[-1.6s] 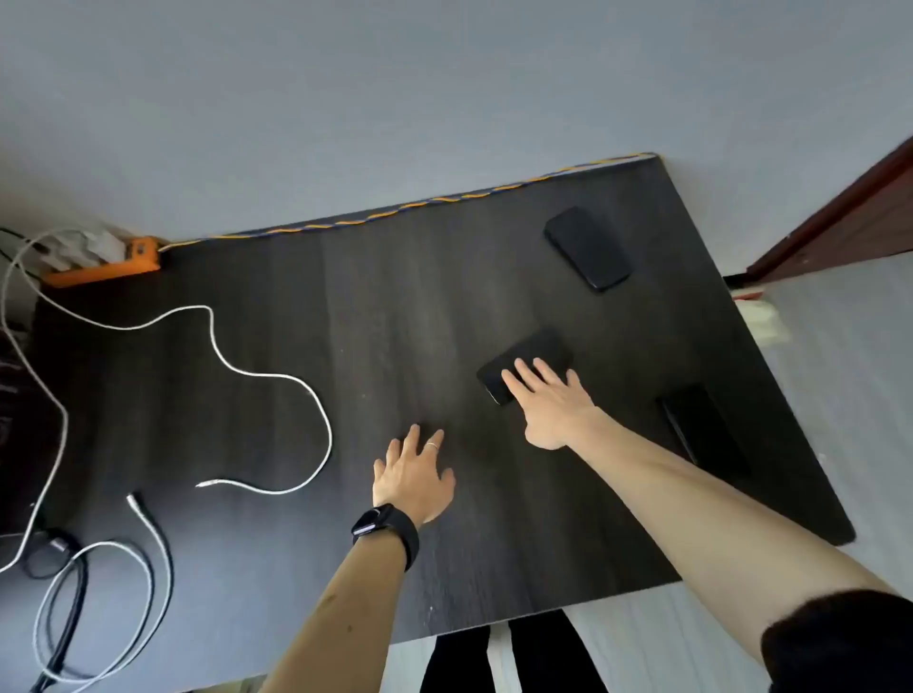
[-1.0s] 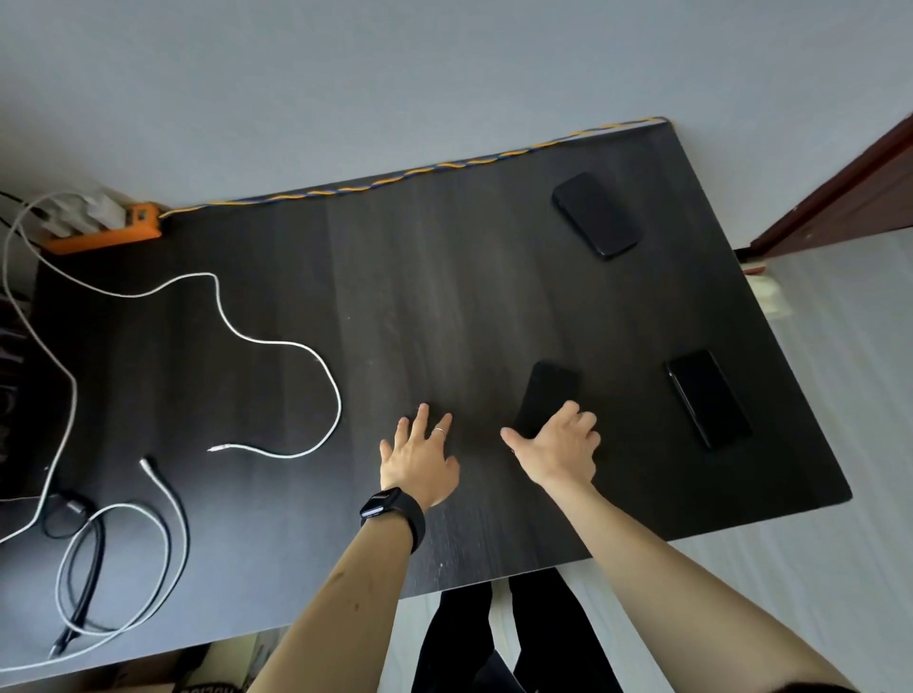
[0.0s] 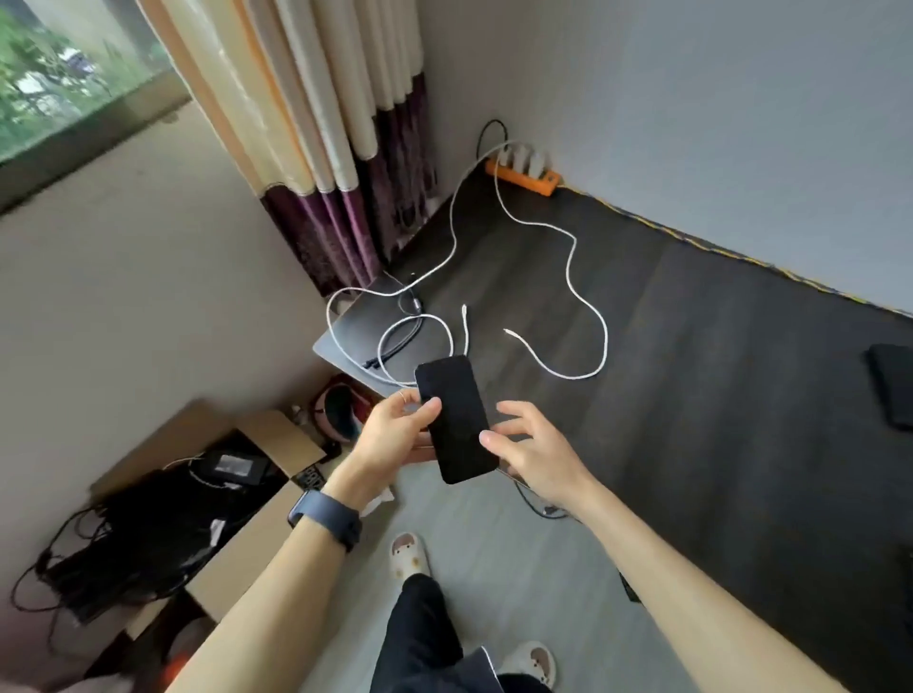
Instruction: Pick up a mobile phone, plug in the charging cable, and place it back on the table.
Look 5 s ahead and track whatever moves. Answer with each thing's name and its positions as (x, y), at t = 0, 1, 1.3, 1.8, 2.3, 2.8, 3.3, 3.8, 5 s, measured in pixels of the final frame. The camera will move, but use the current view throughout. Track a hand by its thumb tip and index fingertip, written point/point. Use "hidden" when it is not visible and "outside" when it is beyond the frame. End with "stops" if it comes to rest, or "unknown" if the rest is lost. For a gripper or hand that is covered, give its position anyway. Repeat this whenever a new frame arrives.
black smartphone: (456, 419) (267, 346) (277, 332) (285, 335) (289, 327) (292, 302) (303, 269) (288, 306) (285, 306)
black charging cable: (417, 314) (417, 314) (417, 314) (417, 314) (416, 303) (391, 312) (387, 303) (319, 362) (324, 380)
long coiled white charging cable: (331, 307) (317, 305) (364, 264) (335, 285) (342, 247) (332, 239) (273, 238) stops
left hand: (439, 404)/(441, 411) (253, 336)/(255, 341) (265, 319)/(266, 329) (274, 321)/(276, 329) (276, 315)/(277, 322) (279, 290)/(283, 295) (288, 258)/(293, 266) (275, 311)/(286, 310) (270, 302)/(272, 309)
right hand: (481, 435)/(493, 407) (343, 378)/(320, 366) (392, 368)/(390, 334) (387, 378)/(382, 370) (382, 336)/(403, 306) (367, 282)/(370, 306) (388, 273)/(390, 286) (300, 315)/(297, 333) (300, 328)/(304, 346)

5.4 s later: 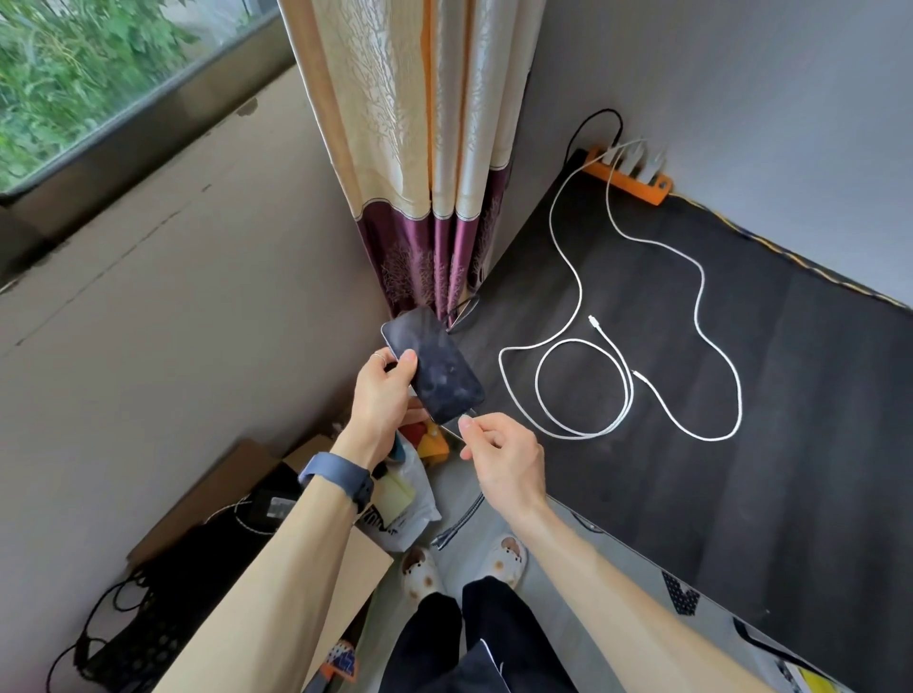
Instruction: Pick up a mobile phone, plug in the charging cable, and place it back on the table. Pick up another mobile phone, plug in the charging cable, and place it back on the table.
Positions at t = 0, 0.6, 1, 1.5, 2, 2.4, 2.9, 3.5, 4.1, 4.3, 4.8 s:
black smartphone: (434, 366) (449, 360) (485, 349) (500, 333) (497, 328) stops
black charging cable: (482, 492) (326, 402) (445, 420) hidden hidden hidden (448, 405) stops
long coiled white charging cable: (502, 366) (504, 353) (568, 339) (558, 339) stops
left hand: (410, 350)/(420, 356) (432, 352)/(438, 333) (474, 344)/(469, 326) (508, 345)/(484, 310) (505, 353)/(486, 320) (496, 366)/(484, 338) (690, 432)/(690, 391) outside outside outside outside
right hand: (466, 415)/(464, 438) (513, 416)/(506, 365) (566, 413)/(578, 377) (568, 430)/(575, 389) (568, 429)/(574, 389) (569, 427)/(569, 393) (729, 488)/(731, 461) outside outside outside outside

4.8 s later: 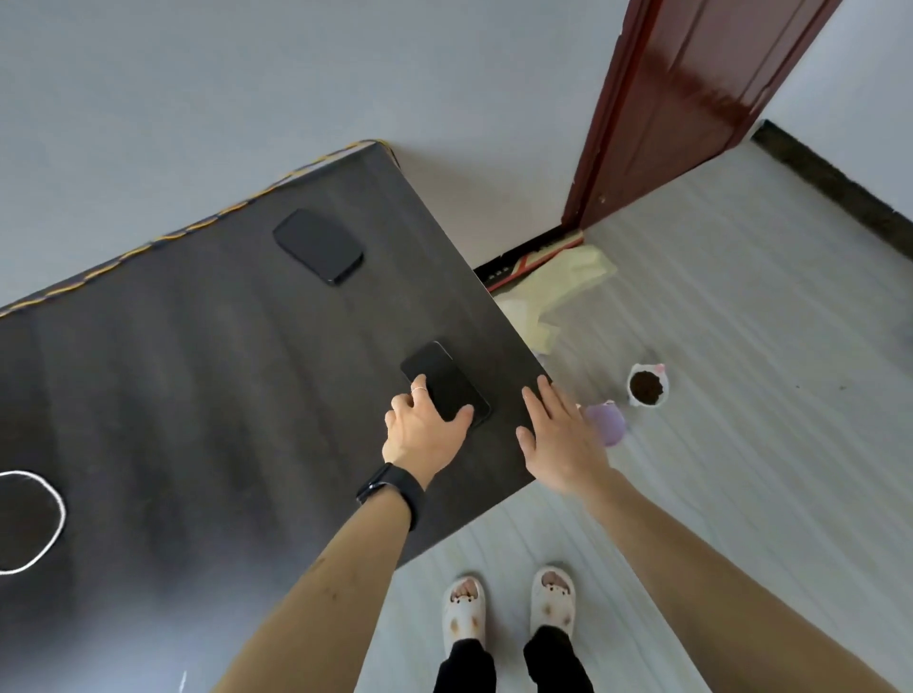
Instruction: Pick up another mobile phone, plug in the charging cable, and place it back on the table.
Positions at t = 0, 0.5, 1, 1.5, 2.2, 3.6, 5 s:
black smartphone with silver edge: (445, 383) (434, 398) (187, 611) outside outside outside outside
left hand: (468, 404)/(420, 376) (481, 415)/(422, 370) (208, 655)/(205, 637) outside outside outside outside
right hand: (520, 424)/(528, 386) (527, 438)/(527, 392) (278, 534)/(285, 484) outside outside outside outside

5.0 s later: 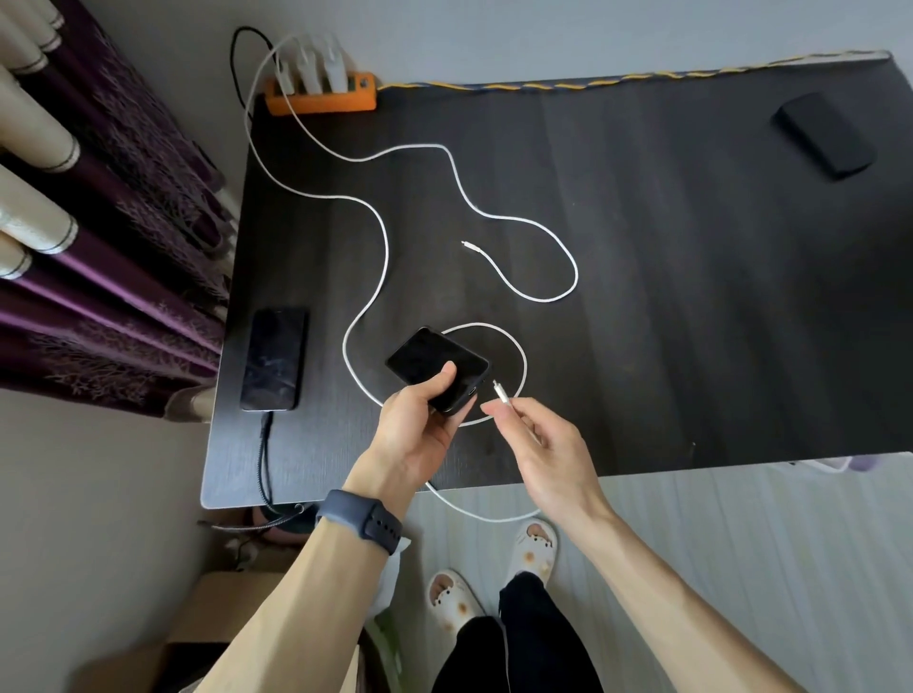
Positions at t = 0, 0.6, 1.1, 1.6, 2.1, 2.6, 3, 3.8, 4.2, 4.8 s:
black smartphone with silver edge: (438, 369) (435, 362) (442, 351) (466, 352) (479, 359) (497, 359) (534, 369) (479, 363) (466, 347) (466, 347)
long coiled white charging cable: (351, 366) (347, 364) (349, 363) (352, 366) (358, 368) (357, 370) (350, 365) (283, 356) (299, 377) (299, 377)
left hand: (458, 370)/(465, 367) (458, 368)/(460, 364) (470, 369)/(454, 361) (495, 370)/(478, 361) (507, 380)/(489, 373) (508, 383)/(500, 364) (518, 373)/(499, 371) (393, 376)/(385, 348) (395, 382)/(386, 351) (703, 315)/(697, 269)
right hand: (498, 403)/(484, 418) (492, 401)/(494, 431) (498, 397)/(496, 427) (518, 403)/(508, 421) (530, 411)/(521, 433) (554, 384)/(542, 390) (555, 378)/(548, 377) (502, 364)/(507, 371) (484, 353)/(496, 355) outside

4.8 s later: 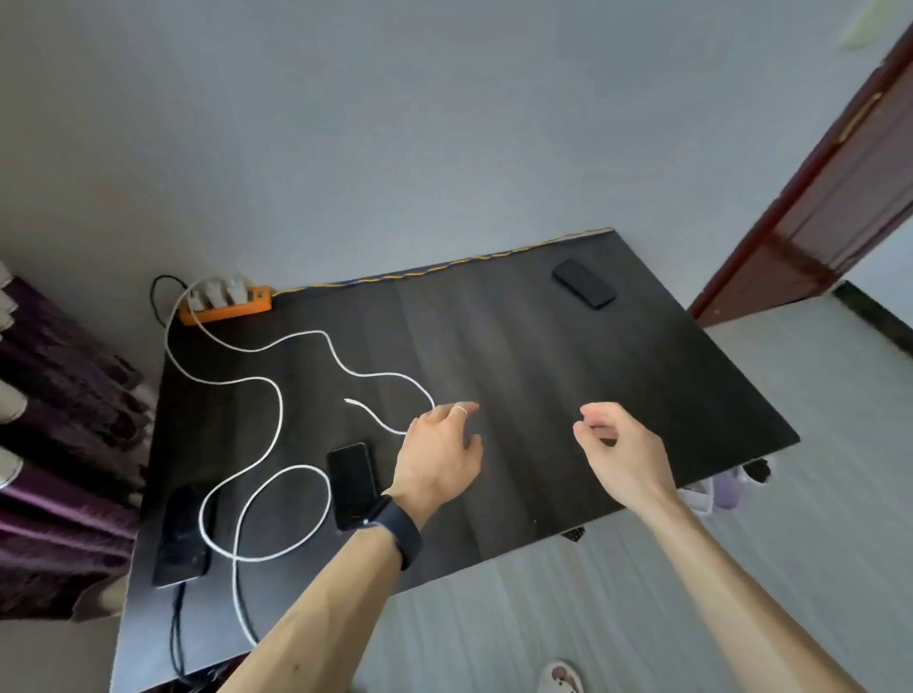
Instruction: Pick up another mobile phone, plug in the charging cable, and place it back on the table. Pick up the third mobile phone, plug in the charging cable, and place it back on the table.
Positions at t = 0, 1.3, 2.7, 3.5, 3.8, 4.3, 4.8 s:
large black smartphone: (583, 283) (583, 283) (555, 482) (328, 495) (296, 500) (322, 487) (415, 437)
white charging cable: (328, 340) (328, 340) (328, 340) (328, 340) (332, 331) (335, 341) (347, 382)
left hand: (471, 435)/(470, 405) (617, 326)/(605, 303) (545, 531)/(574, 480) (347, 481)/(300, 474) (274, 479)/(298, 482) (318, 483)/(332, 472) (417, 432)/(422, 427)
right hand: (579, 424)/(578, 415) (676, 374)/(686, 358) (596, 496)/(586, 450) (356, 504)/(367, 513) (372, 414)/(382, 407) (412, 442)/(408, 433) (493, 455)/(479, 466)

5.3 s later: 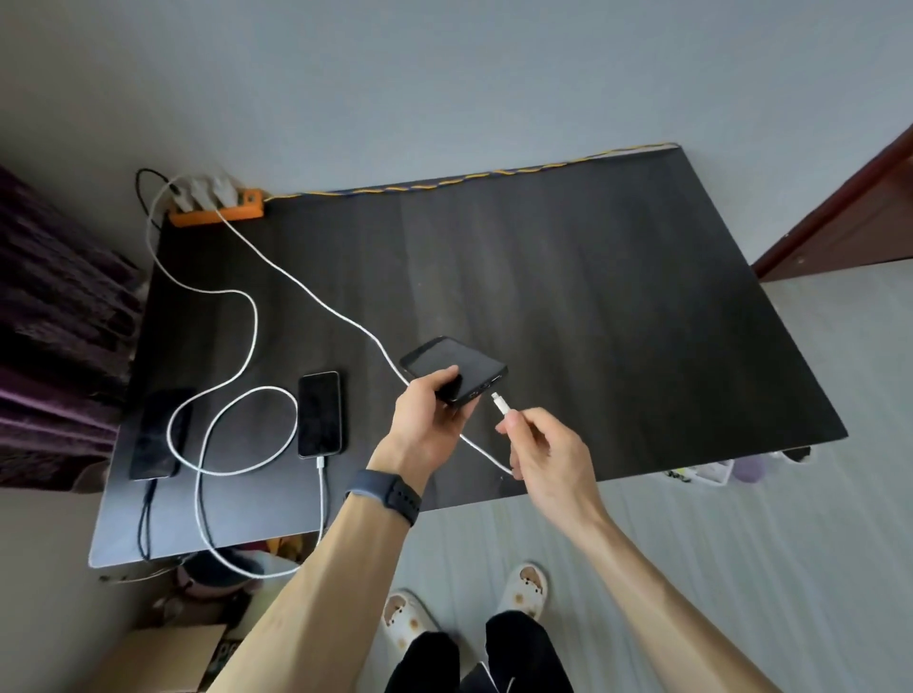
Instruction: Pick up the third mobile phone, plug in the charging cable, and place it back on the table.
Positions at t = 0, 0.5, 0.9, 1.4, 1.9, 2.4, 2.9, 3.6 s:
large black smartphone: (454, 370) (463, 370) (456, 359) (450, 343) (469, 358) (488, 415) (483, 390) (469, 388)
white charging cable: (357, 326) (355, 325) (329, 336) (324, 341) (333, 332) (325, 345) stops
left hand: (464, 372)/(466, 370) (470, 377)/(474, 373) (467, 369)/(460, 355) (467, 367)/(457, 347) (475, 388)/(466, 361) (429, 449)/(416, 426) (405, 479)/(384, 435) (410, 481)/(385, 433)
right hand: (513, 413)/(501, 437) (519, 422)/(512, 445) (507, 415)/(506, 448) (507, 412)/(497, 439) (491, 437)/(486, 455) (509, 437)/(507, 442) (503, 416)/(505, 419) (483, 422)/(498, 410)

